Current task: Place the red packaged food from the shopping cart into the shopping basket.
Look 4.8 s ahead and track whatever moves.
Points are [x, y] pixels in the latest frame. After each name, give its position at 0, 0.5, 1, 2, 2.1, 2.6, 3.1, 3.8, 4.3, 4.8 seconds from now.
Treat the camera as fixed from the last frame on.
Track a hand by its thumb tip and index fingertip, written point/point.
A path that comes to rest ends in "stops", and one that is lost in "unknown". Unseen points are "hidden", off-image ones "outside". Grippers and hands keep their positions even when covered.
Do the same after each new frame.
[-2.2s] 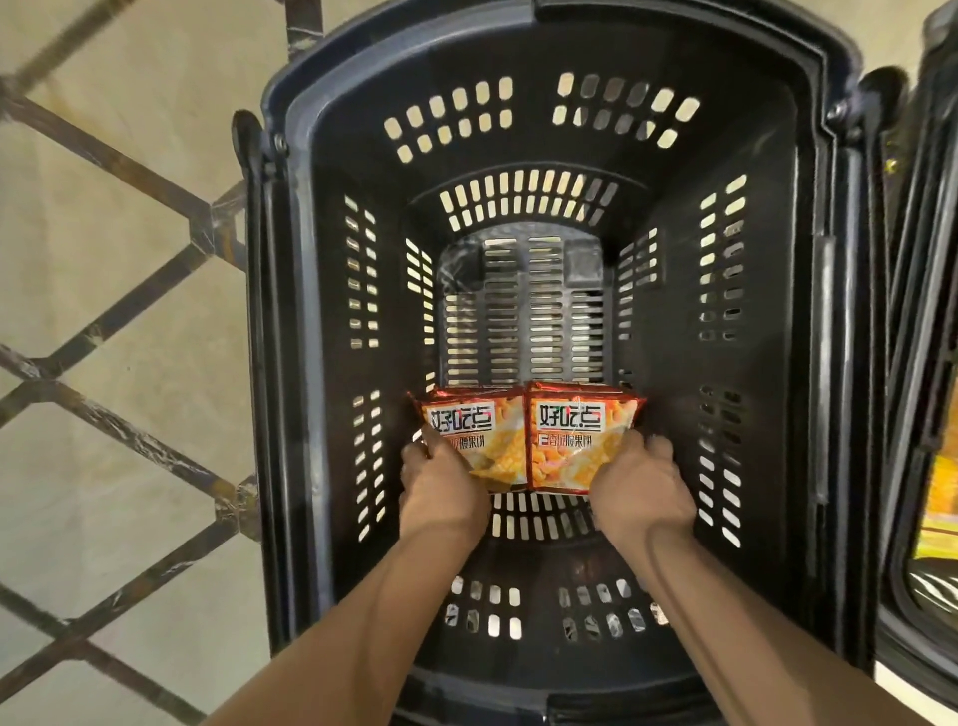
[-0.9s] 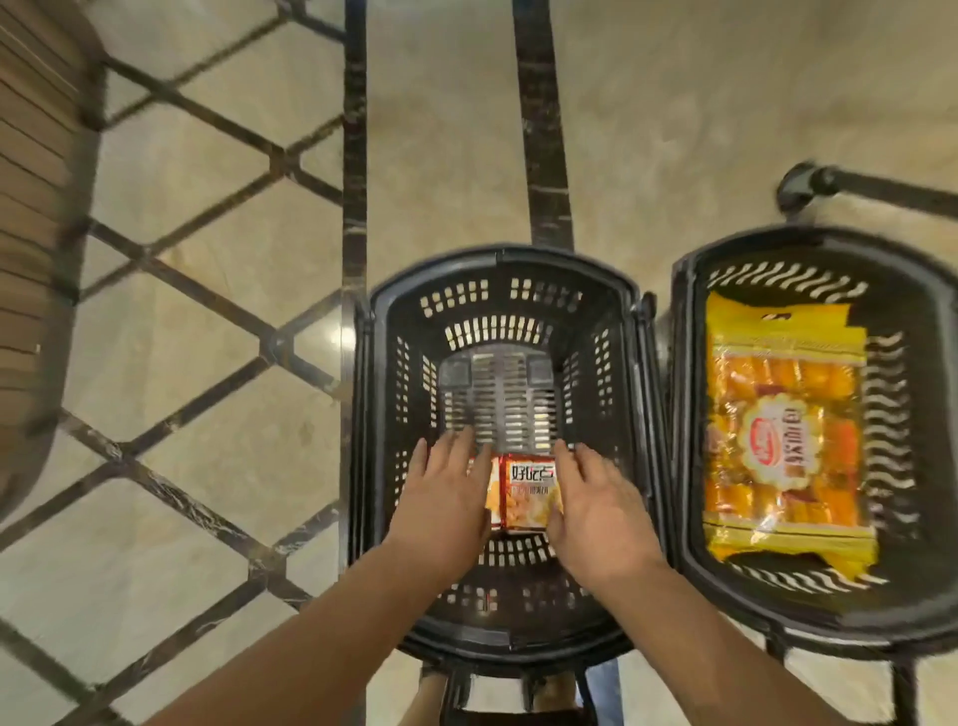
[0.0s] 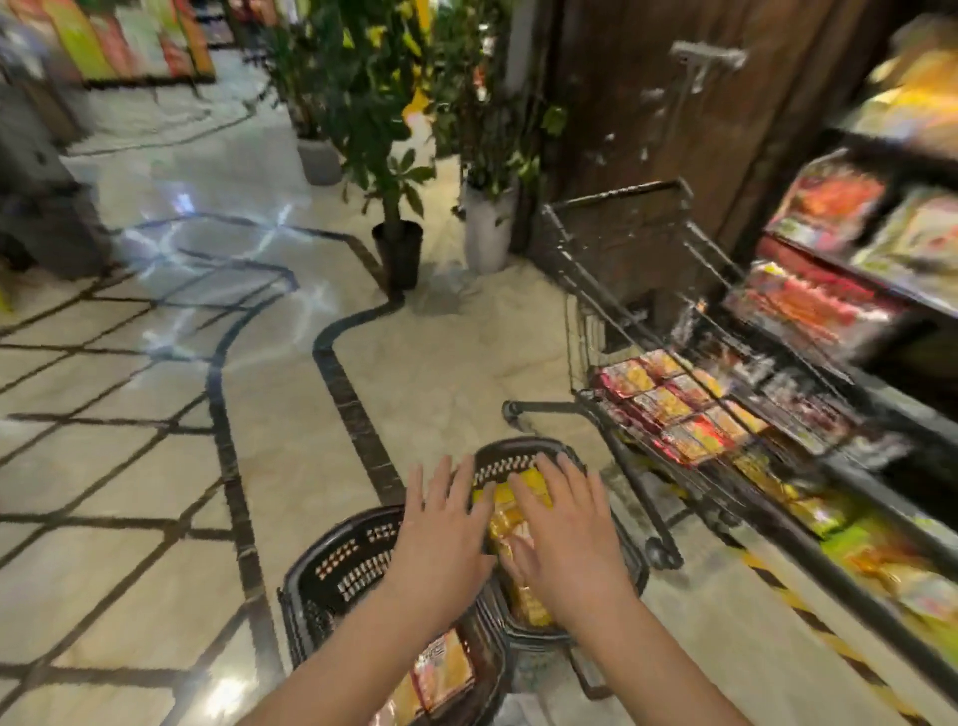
red-orange biscuit packet: [695, 440] [695, 440] [695, 440] [695, 440] [695, 440] [695, 440] [695, 440] [706, 438] [708, 434] [740, 420]
red-orange biscuit packet: [733, 421] [733, 421] [733, 421] [733, 421] [733, 421] [733, 421] [733, 421] [734, 420] [734, 426] [768, 416]
left hand: [498, 539]/[495, 461] [771, 590]/[773, 502] outside [840, 396]/[810, 367] [827, 392]/[794, 366] [793, 394]/[758, 378] [737, 431]/[702, 410] [709, 439]/[707, 450] [714, 436]/[699, 443] [740, 419]/[725, 427]
right hand: [514, 559]/[518, 492] [823, 613]/[839, 539] outside [867, 393]/[848, 366] [850, 393]/[829, 365] [803, 375]/[776, 357] [766, 408]/[741, 394] [743, 410]/[744, 404] [743, 416]/[752, 418] [776, 397]/[785, 408]

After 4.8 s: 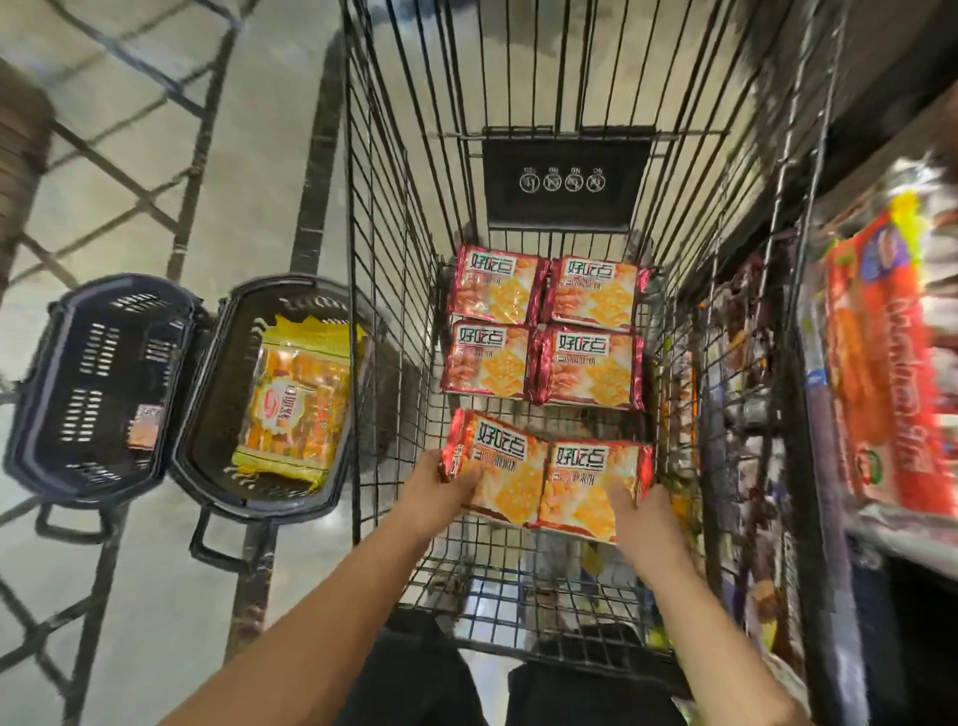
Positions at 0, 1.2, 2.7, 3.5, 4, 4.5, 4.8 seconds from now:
red-orange biscuit packet: [497, 467] outside outside [7, 416] [127, 425] [145, 426] [143, 426]
red-orange biscuit packet: [594, 488] outside outside [68, 417] [164, 425] [186, 428] [181, 431]
left hand: [478, 468]/[462, 459] outside outside outside [106, 425]/[113, 419] [121, 432]/[118, 417] [122, 436]/[124, 423]
right hand: [616, 479]/[640, 500] outside outside [63, 411]/[87, 406] [166, 421]/[179, 420] [192, 425]/[200, 427] [182, 431]/[195, 434]

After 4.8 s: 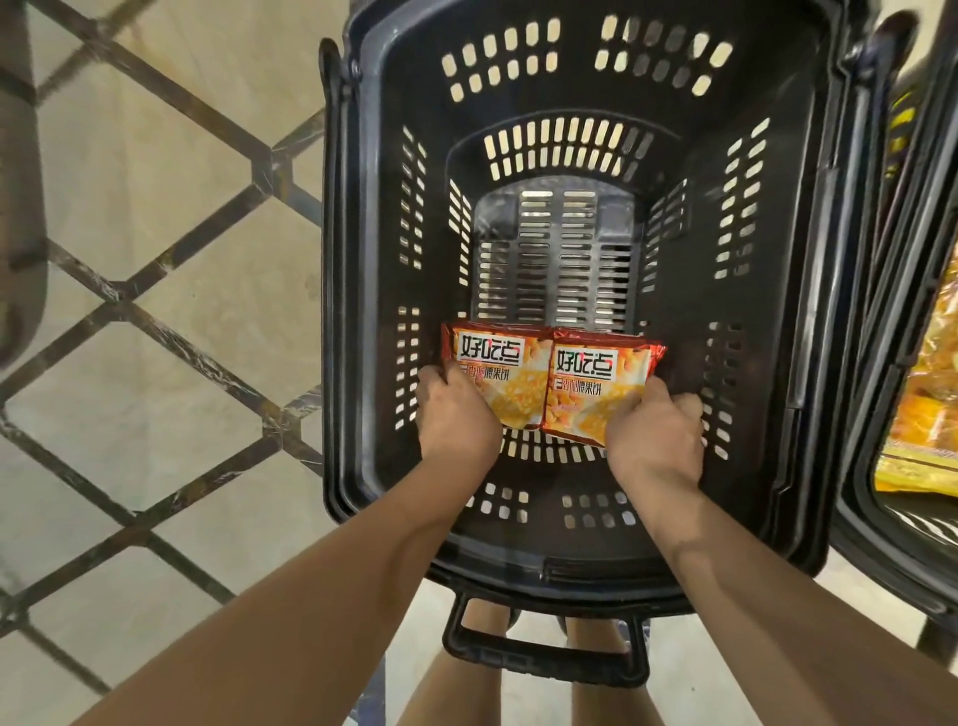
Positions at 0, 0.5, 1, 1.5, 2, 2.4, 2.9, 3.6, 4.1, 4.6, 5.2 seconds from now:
red-orange biscuit packet: [602, 388] [606, 383] [611, 388] [616, 412] [616, 412] [616, 412] hidden hidden hidden hidden hidden
left hand: [474, 402]/[454, 371] [484, 400]/[465, 367] [480, 408]/[464, 370] [683, 559]/[715, 150] unknown
right hand: [637, 393]/[641, 393] [632, 401]/[646, 367] [638, 432]/[661, 372] outside unknown

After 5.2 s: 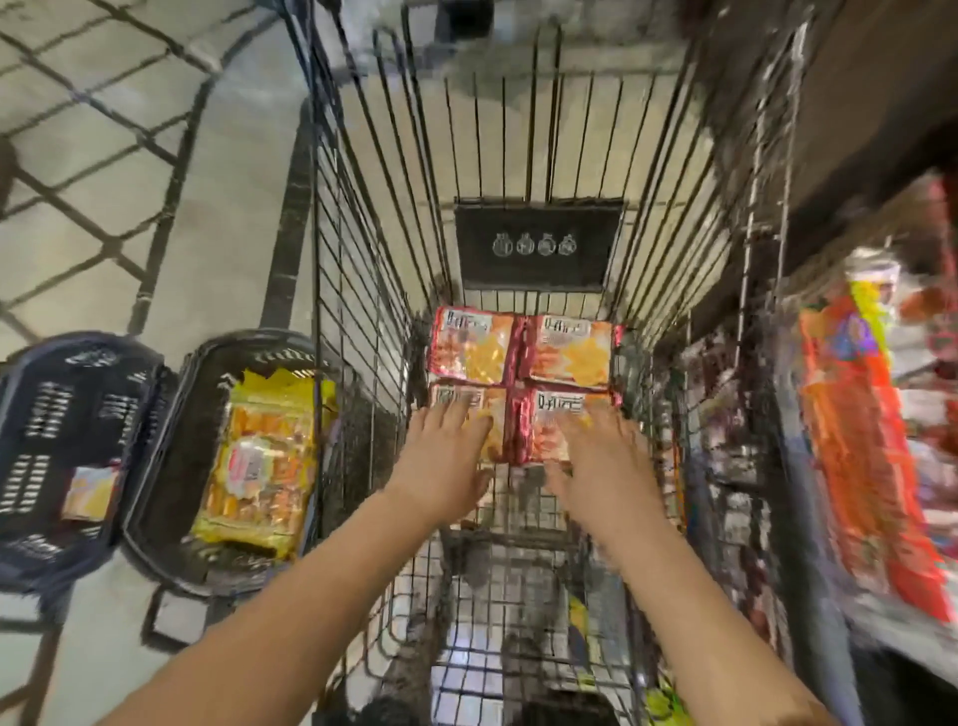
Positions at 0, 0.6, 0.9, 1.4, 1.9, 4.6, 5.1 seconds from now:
dark red biscuit packet: [470, 421] [470, 421] [468, 424] [474, 427] [464, 423] outside outside
dark red biscuit packet: [569, 424] [569, 424] [569, 429] [569, 432] [562, 428] outside outside
left hand: [491, 469]/[487, 412] [478, 435]/[454, 383] [478, 433]/[426, 403] [479, 446]/[454, 435] [457, 423]/[444, 424] outside outside
right hand: [548, 458]/[554, 403] [549, 452]/[556, 418] [570, 437]/[598, 401] [584, 433]/[594, 440] [580, 442]/[590, 448] outside outside

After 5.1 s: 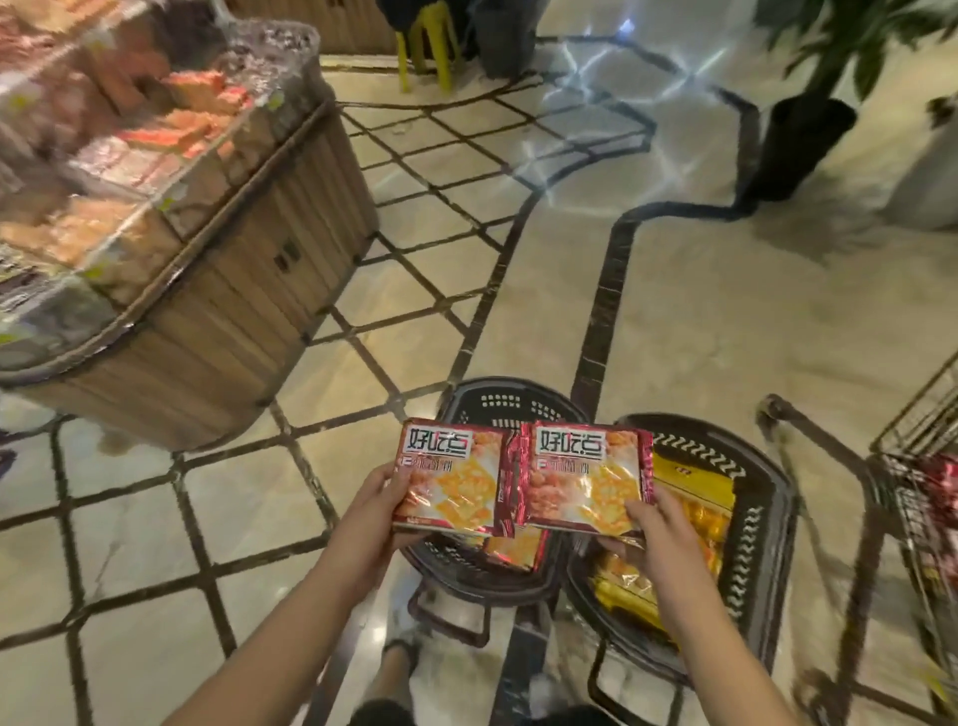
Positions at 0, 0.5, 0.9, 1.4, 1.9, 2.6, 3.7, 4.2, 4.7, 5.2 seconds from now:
dark red biscuit packet: [454, 477] [424, 396] [470, 442] [487, 465] [491, 475] [490, 478] [492, 477] [492, 477] [492, 477] hidden
dark red biscuit packet: [584, 479] [517, 425] [532, 458] [532, 472] [530, 485] [528, 487] [526, 494] [526, 494] [526, 494] hidden
left hand: [410, 470]/[419, 471] [401, 378]/[411, 389] [450, 432]/[453, 435] [470, 460]/[472, 455] [479, 470]/[477, 467] [491, 485]/[474, 473] [493, 464]/[497, 444] [487, 416]/[503, 381] [504, 405]/[544, 346] [600, 714]/[712, 665]
right hand: [627, 498]/[632, 478] [541, 437]/[549, 433] [541, 466]/[550, 466] [544, 482]/[548, 474] [542, 496]/[543, 494] [540, 497]/[556, 483] [523, 483]/[534, 478] [515, 438]/[530, 407] [533, 437]/[571, 388] outside

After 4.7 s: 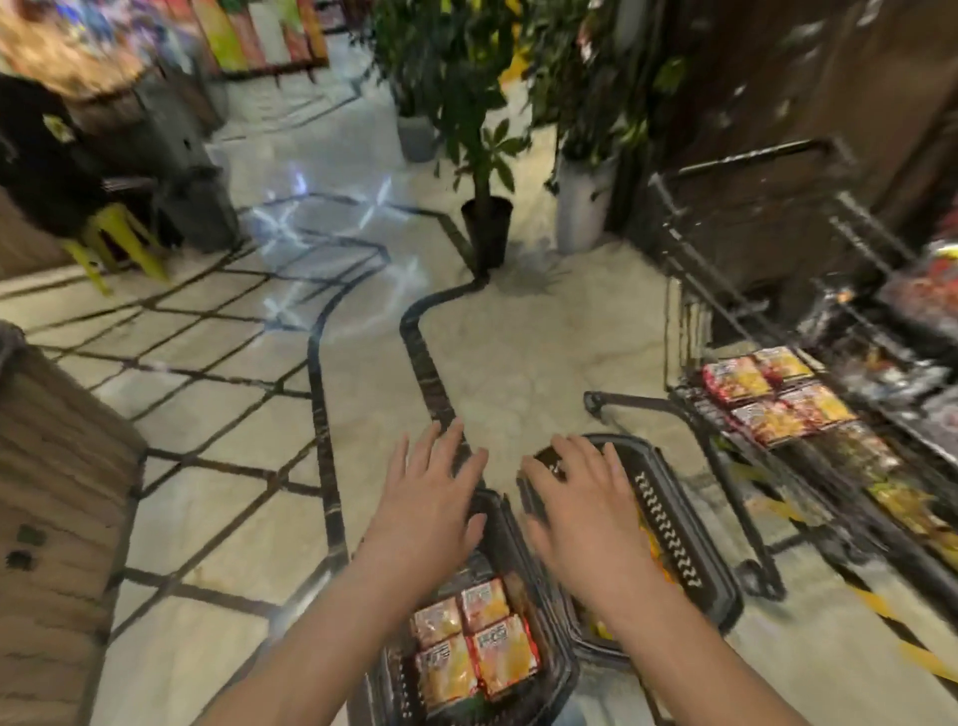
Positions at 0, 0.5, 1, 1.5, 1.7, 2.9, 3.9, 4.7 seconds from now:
dark red biscuit packet: [768, 421] [768, 421] [768, 421] [768, 421] [768, 421] [768, 421] [767, 424] [828, 408]
dark red biscuit packet: [817, 404] [817, 404] [817, 404] [817, 404] [817, 404] [817, 404] [818, 407] [859, 401]
left hand: [487, 513]/[486, 442] [766, 691]/[785, 577] outside outside outside [882, 385]/[834, 362] [775, 424]/[750, 436] [827, 410]/[819, 415]
right hand: [527, 523]/[527, 462] [844, 684]/[864, 590] outside outside outside [909, 363]/[874, 346] [833, 402]/[835, 400] [881, 394]/[887, 399]

